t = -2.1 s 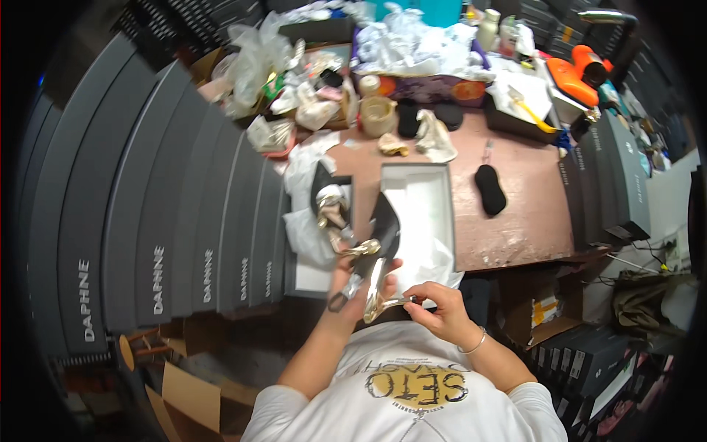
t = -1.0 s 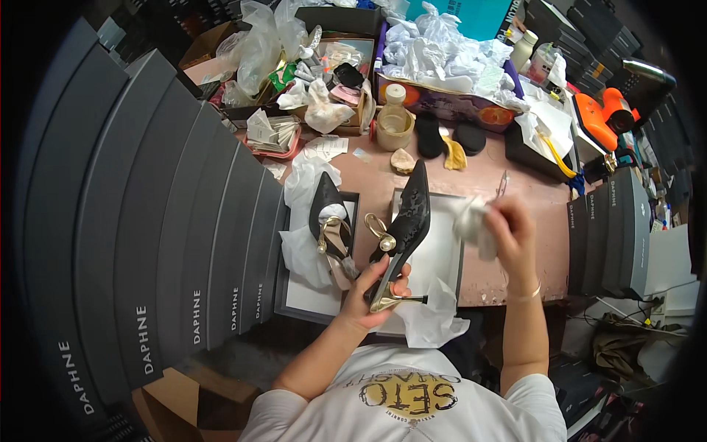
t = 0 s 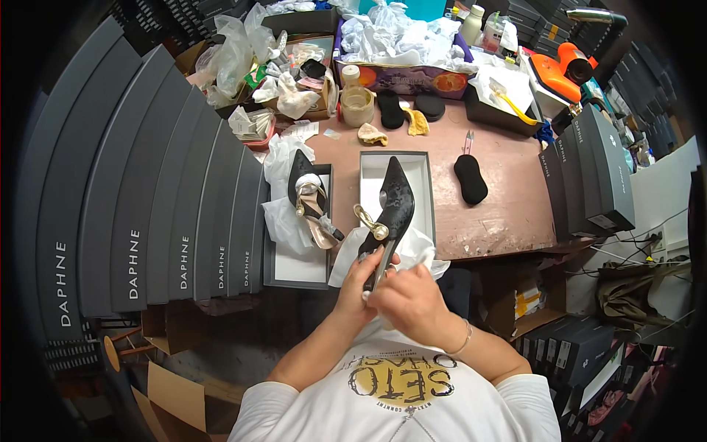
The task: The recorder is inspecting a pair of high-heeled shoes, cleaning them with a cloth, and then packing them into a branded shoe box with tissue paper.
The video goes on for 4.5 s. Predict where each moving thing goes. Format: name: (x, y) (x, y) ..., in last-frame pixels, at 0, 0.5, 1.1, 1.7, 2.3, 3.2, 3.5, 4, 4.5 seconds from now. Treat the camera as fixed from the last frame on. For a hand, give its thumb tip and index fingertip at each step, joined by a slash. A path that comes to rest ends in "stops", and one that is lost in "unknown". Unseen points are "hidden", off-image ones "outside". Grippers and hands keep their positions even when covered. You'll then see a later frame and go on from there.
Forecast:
black high-heeled shoe with gold heel: (390, 219) (380, 221) (367, 221) (352, 214) (346, 217) (331, 212) (331, 215) (343, 225) (340, 223)
white cleaning cloth: (415, 262) (396, 280) (406, 314) (370, 289) (360, 268) (371, 306) (352, 307) (349, 286) (350, 281)
left hand: (378, 253)/(390, 259) (365, 251)/(375, 249) (343, 236)/(374, 248) (355, 241)/(371, 246) (350, 240)/(367, 248) (312, 246)/(350, 229) (315, 257)/(352, 240) (324, 263)/(359, 255) (326, 267)/(359, 258)
right hand: (381, 303)/(375, 299) (393, 253)/(396, 252) (398, 298)/(400, 294) (373, 285)/(371, 273) (369, 293)/(355, 271) (388, 315)/(371, 304) (371, 318)/(353, 307) (363, 299)/(350, 287) (366, 292)/(352, 279)

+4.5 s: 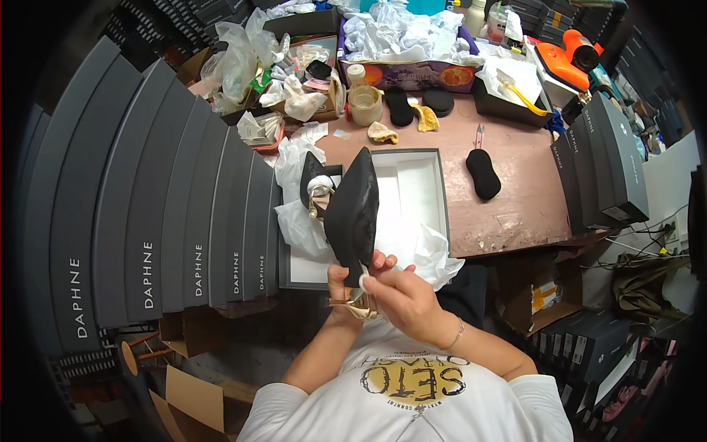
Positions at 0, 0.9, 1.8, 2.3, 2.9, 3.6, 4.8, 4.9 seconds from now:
black high-heeled shoe with gold heel: (353, 225) (332, 219) (336, 217) (346, 199) (451, 203) (421, 232) (506, 220) (514, 221)
black high-heeled shoe with gold heel: (318, 189) (318, 189) (318, 189) (318, 189) (318, 199) (362, 237) (334, 201) (334, 201)
white cleaning cloth: (366, 283) (414, 305) (370, 308) (448, 157) (448, 139) stops
white tissue shoe bag: (428, 259) (428, 259) (428, 259) (428, 259) (428, 259) (428, 259) (427, 225) (438, 177)
left hand: (341, 269)/(374, 260) (324, 260)/(357, 240) (345, 242)/(360, 222) (355, 243)/(371, 241) (336, 218)/(300, 203) (363, 263)/(375, 263) (393, 184)/(403, 171) (393, 126)/(400, 120)
right hand: (382, 293)/(368, 281) (388, 340)/(369, 330) (389, 314)/(368, 306) (450, 143)/(439, 121) (442, 230)/(431, 226) (440, 235)/(399, 245) (530, 241)/(510, 246) (535, 242)/(520, 248)

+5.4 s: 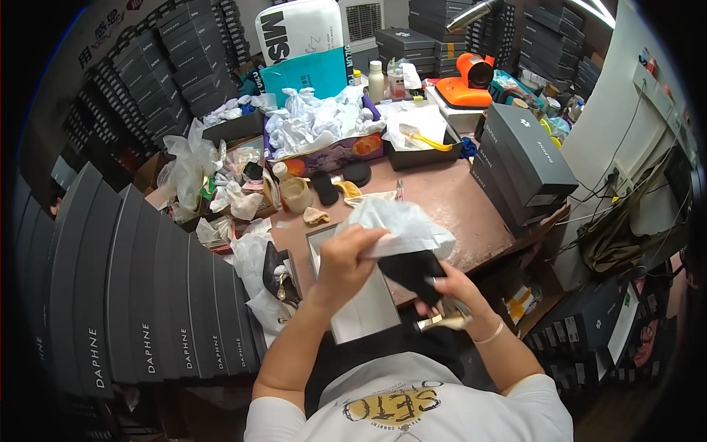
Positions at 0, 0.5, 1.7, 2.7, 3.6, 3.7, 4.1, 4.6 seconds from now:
black high-heeled shoe with gold heel: (420, 278) (385, 302) hidden hidden hidden hidden hidden hidden
black high-heeled shoe with gold heel: (281, 278) (281, 278) (281, 278) (276, 272) (338, 295) (338, 299) (340, 302) (342, 306)
white tissue shoe bag: (398, 228) (361, 227) (383, 260) (437, 224) stops
white tissue shoe bag: (254, 274) (254, 274) (254, 274) (254, 274) (296, 260) (300, 281) (279, 281) (298, 271)
left hand: (375, 245)/(383, 232) (356, 297)/(351, 269) (414, 335)/(421, 329) (297, 310)/(293, 299) (310, 298)/(303, 306) (307, 325)/(303, 330) (319, 322)/(320, 318) (316, 303)/(319, 285)
right hand: (440, 279)/(417, 269) (382, 295)/(372, 280) (409, 282)/(397, 270) (302, 335)/(293, 283) (388, 323)/(361, 283) (364, 328)/(350, 290) (343, 329)/(334, 313) (386, 296)/(367, 297)

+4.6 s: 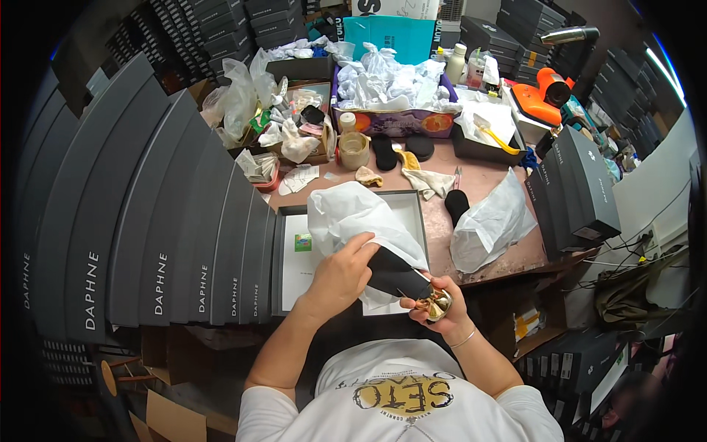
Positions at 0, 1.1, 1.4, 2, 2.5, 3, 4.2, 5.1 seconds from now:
white tissue shoe bag: (492, 225) (492, 225) (492, 225) (492, 225) (492, 225) (492, 225) (448, 246) (389, 253)
white tissue shoe bag: (356, 229) (310, 227) (489, 268) (392, 242) (377, 290) (377, 290) hidden hidden
white paper divider sheet: hidden hidden (388, 238) (336, 182) (398, 247) (388, 266) hidden hidden
left hand: (365, 267)/(374, 250) (335, 262)/(324, 245) (414, 301)/(415, 275) (335, 199)/(326, 195) (385, 237)/(369, 211) (387, 245)/(377, 244) (416, 213)/(391, 180) (382, 286)/(387, 262)
right hand: (436, 279)/(417, 275) (426, 301)/(379, 307) (499, 284)/(492, 268) (400, 273)/(413, 242) (393, 288)/(398, 258) (406, 269)/(409, 241) (456, 306)/(476, 252) (388, 245)/(385, 219)

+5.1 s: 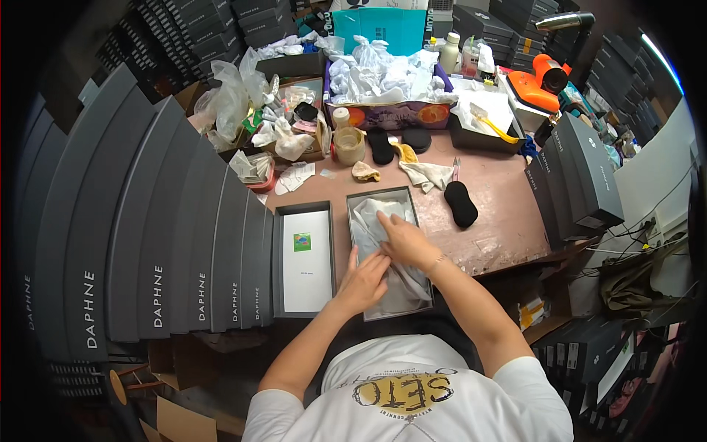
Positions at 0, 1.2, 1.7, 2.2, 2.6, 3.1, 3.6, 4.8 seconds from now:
gray shoe box base with white interior: (389, 254) (389, 254) (389, 254) (376, 257) (587, 179) (590, 166) hidden hidden
gray DAPHNE shoe box lid: (305, 260) (305, 259) (380, 244) (378, 248) (629, 151) (617, 153) (619, 167) (619, 167)
gray DAPHNE shoe box lid: (145, 221) (145, 221) (145, 221) (145, 221) (145, 221) (145, 221) (145, 221) (387, 253)
left hand: (383, 283)/(387, 258) (342, 286)/(331, 272) (339, 292)/(343, 270) (347, 255)/(355, 256) (523, 224)/(525, 183) (591, 217)/(567, 205) (444, 279)/(443, 266) (356, 268)/(356, 263)
right hand: (388, 241)/(383, 215) (389, 262)/(391, 241) (420, 269)/(426, 240) (401, 263)/(411, 247) (655, 174)/(637, 166) (635, 168)/(632, 170) (620, 130)/(618, 111) (413, 316)/(422, 268)

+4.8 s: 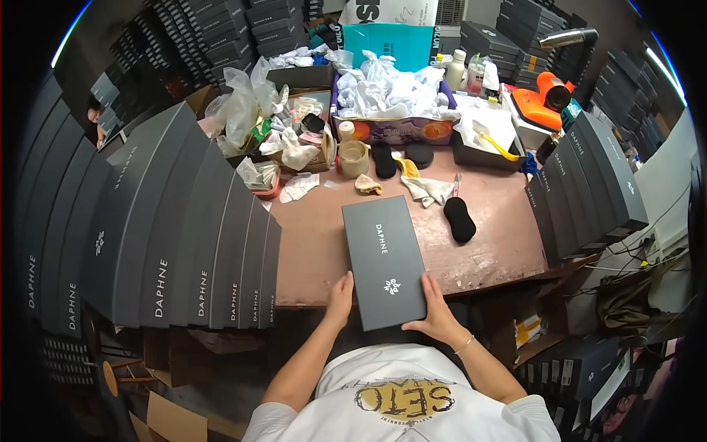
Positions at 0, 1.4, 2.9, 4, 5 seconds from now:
gray DAPHNE shoe box lid: (386, 262) (327, 250) stops
gray shoe box base with white interior: (386, 271) (388, 253) stops
shoe wrapped in white tissue bag: hidden (401, 245) (290, 238) (316, 269) (341, 303)
left hand: (355, 276)/(356, 271) (390, 279)/(399, 255) (280, 281)/(287, 259) (326, 320)/(304, 301) (323, 286)/(316, 277)
right hand: (408, 326)/(419, 279) (398, 292)/(394, 284) (410, 280)/(406, 270) (400, 264)/(394, 244) (402, 289)/(390, 273)

